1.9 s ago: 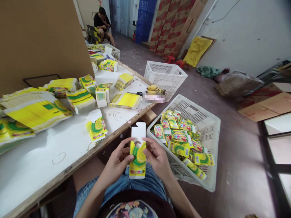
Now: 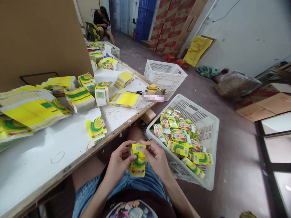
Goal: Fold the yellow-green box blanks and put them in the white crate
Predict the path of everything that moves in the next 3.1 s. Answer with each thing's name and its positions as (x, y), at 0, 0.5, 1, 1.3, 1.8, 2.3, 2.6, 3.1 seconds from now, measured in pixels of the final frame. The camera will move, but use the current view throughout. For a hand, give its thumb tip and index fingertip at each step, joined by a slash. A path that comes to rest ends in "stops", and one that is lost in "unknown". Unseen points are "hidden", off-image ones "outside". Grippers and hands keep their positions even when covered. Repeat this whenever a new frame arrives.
yellow-green box blank: (96, 125) (96, 125) (96, 125) (96, 126) (100, 124) (133, 153) (133, 143) (135, 150)
left hand: (138, 155)/(136, 145) (138, 152)/(139, 149) (117, 137)/(112, 128) (98, 133)/(89, 128) (96, 135)/(92, 137) (130, 150)/(128, 154) (127, 148)/(122, 150) (129, 151)/(125, 155)
right hand: (143, 148)/(141, 143) (143, 151)/(143, 151) (165, 139)/(165, 135) (149, 145)/(146, 144) (142, 146)/(139, 145) (138, 147)/(142, 132) (138, 147)/(145, 133) (139, 147)/(144, 138)

